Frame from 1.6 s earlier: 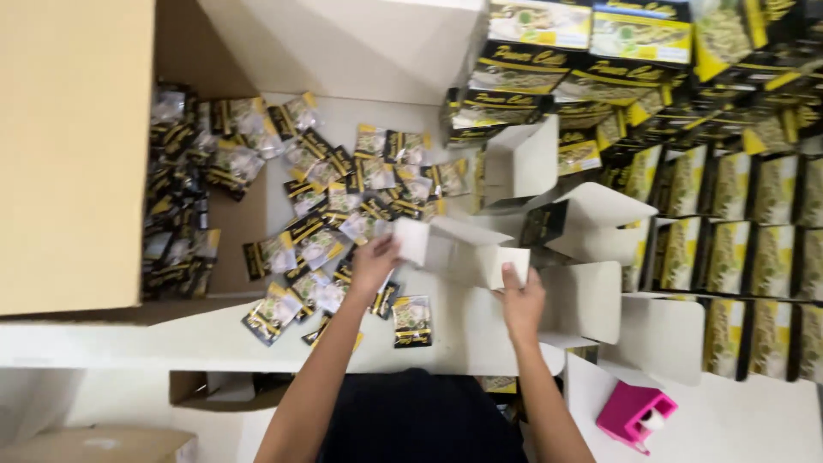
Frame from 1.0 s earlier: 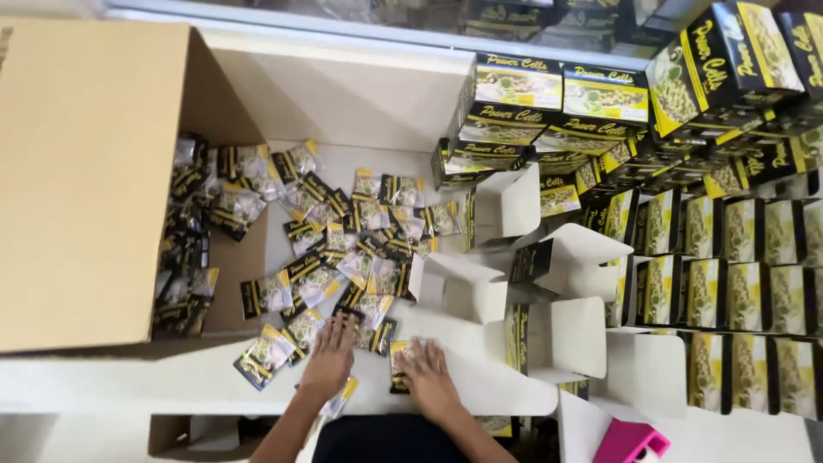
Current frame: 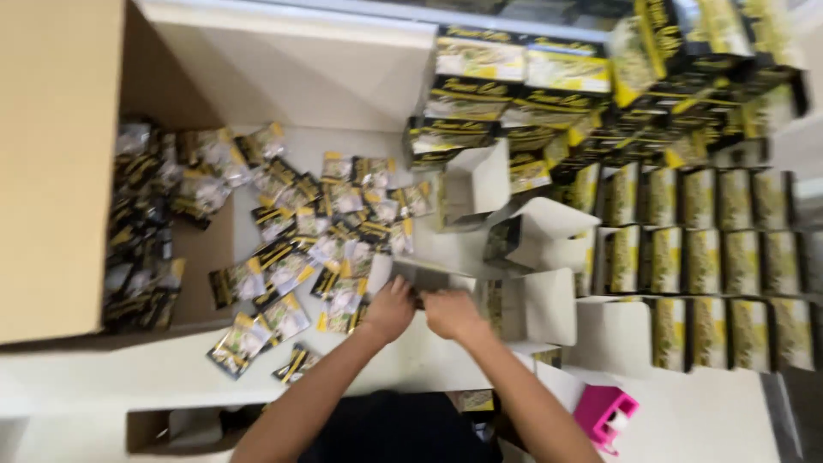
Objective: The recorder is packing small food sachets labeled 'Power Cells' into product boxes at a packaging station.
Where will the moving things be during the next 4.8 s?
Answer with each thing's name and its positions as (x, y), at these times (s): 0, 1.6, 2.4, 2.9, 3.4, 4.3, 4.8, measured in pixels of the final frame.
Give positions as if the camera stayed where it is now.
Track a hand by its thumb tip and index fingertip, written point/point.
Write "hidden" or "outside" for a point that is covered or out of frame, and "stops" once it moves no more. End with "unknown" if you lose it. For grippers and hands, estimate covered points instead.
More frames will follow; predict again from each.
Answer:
Power Cells product box: (422, 283) (434, 284) (434, 284) (434, 284) (434, 284) (414, 321) (426, 317)
black and yellow sachet: (298, 365) (423, 289) hidden hidden hidden hidden hidden
black and yellow sachet: (341, 314) (454, 336) hidden hidden hidden hidden hidden
black and yellow sachet: (338, 287) (338, 287) (338, 287) (366, 341) (391, 390) hidden hidden
left hand: (413, 315)/(408, 299) (405, 310)/(420, 287) (359, 342)/(343, 311) unknown
right hand: (433, 314)/(428, 301) (468, 350)/(469, 345) (404, 323)/(393, 305) unknown

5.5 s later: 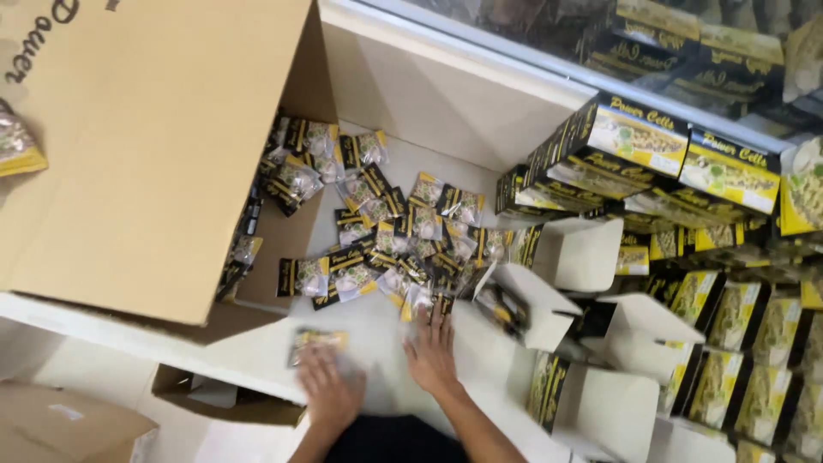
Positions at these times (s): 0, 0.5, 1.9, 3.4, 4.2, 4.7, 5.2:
Power Cells product box: (512, 306) (512, 306) (512, 306) (549, 296) (518, 287) (509, 290) (536, 284)
black and yellow sachet: (318, 346) (375, 353) hidden hidden hidden hidden hidden
black and yellow sachet: (426, 306) (411, 356) hidden hidden hidden hidden hidden
black and yellow sachet: (345, 286) (345, 286) (348, 261) (570, 285) hidden hidden hidden
black and yellow sachet: hidden (397, 273) (397, 273) (482, 358) (513, 345) hidden hidden
black and yellow sachet: hidden hidden hidden (387, 265) (387, 265) (387, 265) (386, 286)
black and yellow sachet: hidden hidden hidden (423, 264) (423, 264) (423, 264) (420, 281)
left hand: (363, 366)/(322, 342) (377, 410)/(381, 355) (374, 288)/(357, 256) (526, 296)/(551, 276) (490, 289)/(499, 278) (485, 298)/(490, 274) (396, 338)/(393, 298)
right hand: (403, 331)/(421, 303) (409, 374)/(429, 337) (425, 298)/(428, 282) (501, 328)/(517, 307) (538, 345)/(549, 316) (502, 299)/(500, 301) (414, 313)/(418, 286)

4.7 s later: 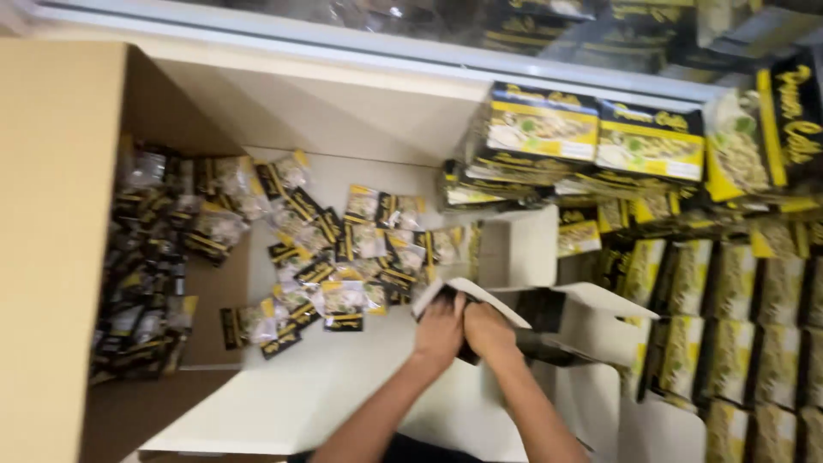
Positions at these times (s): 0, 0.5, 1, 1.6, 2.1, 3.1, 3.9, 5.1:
Power Cells product box: (465, 319) (475, 325) (475, 325) (489, 305) (482, 309) (483, 296) (483, 296) (470, 313)
black and yellow sachet: (343, 305) (350, 326) (336, 403) (492, 291) hidden hidden hidden hidden
black and yellow sachet: (382, 296) (385, 315) (381, 370) (532, 357) hidden hidden hidden hidden
black and yellow sachet: hidden hidden (307, 304) (307, 304) (312, 344) (321, 413) (494, 325) hidden
black and yellow sachet: hidden hidden (335, 292) (335, 292) (335, 292) (356, 336) (578, 353) hidden
left hand: (455, 320)/(457, 293) (367, 384)/(356, 342) (319, 448)/(325, 415) (471, 317)/(489, 290) (461, 303)/(454, 285) (338, 438)/(321, 396) (456, 337)/(469, 312) (464, 344)/(467, 310)
right hand: (471, 319)/(472, 320) (375, 358)/(375, 328) (388, 403)/(381, 369) (537, 362)/(544, 338) (500, 315)/(496, 312) (366, 373)/(358, 341) (567, 367)/(571, 343) (486, 315)/(480, 302)

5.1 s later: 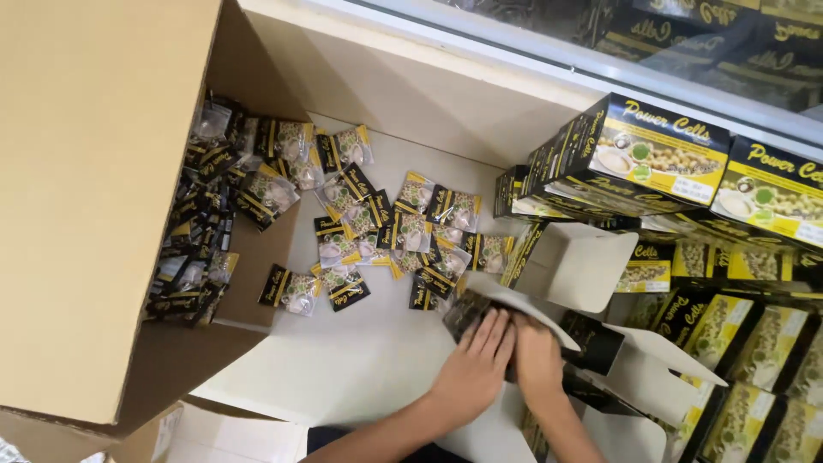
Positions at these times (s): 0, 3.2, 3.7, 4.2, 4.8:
Power Cells product box: (502, 328) hidden hidden (416, 369) (442, 357)

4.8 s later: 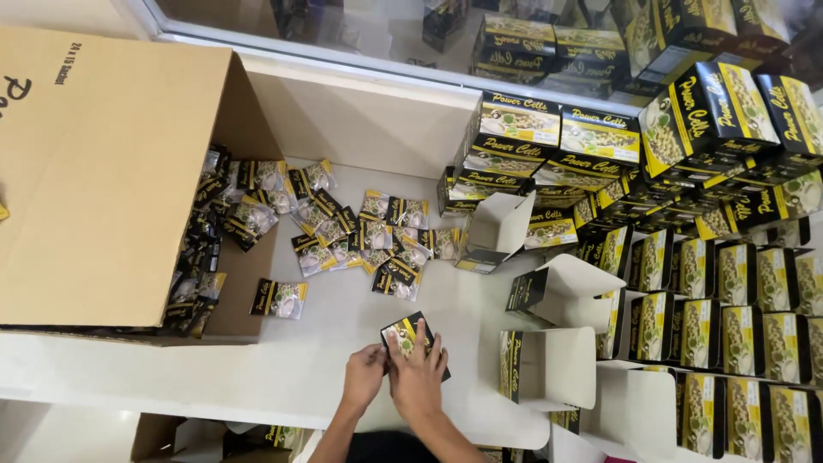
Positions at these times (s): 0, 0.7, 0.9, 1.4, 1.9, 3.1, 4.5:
Power Cells product box: (414, 347) (419, 339) (419, 337) (415, 355) (414, 365) (459, 374) (456, 362)
left hand: (384, 347)/(389, 349) (390, 346)/(391, 342) (395, 349)/(395, 338) (404, 401)/(397, 347) (400, 394)/(403, 370) (447, 400)/(453, 376) (444, 389)/(449, 367)
right hand: (393, 366)/(390, 334) (418, 380)/(416, 351) (413, 376)/(415, 349) (472, 409)/(468, 389) outside outside outside

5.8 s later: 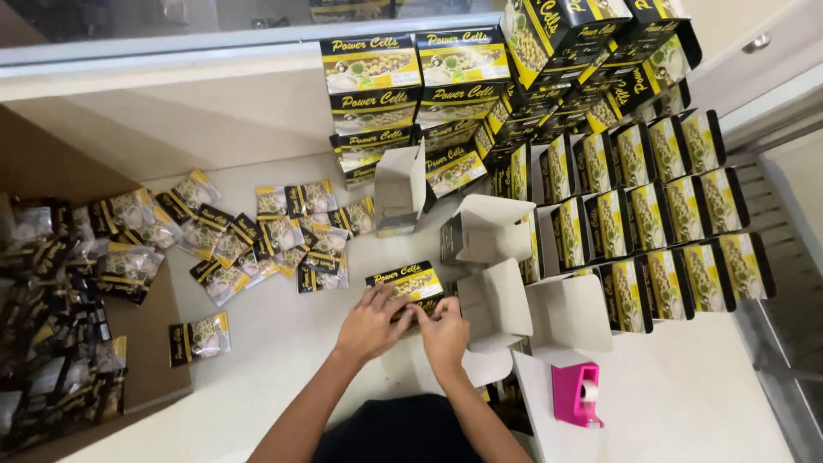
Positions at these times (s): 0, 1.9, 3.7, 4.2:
Power Cells product box: (406, 291) (292, 58) (294, 93) (294, 93)
left hand: (405, 313)/(406, 293) (311, 158)/(285, 109) unknown

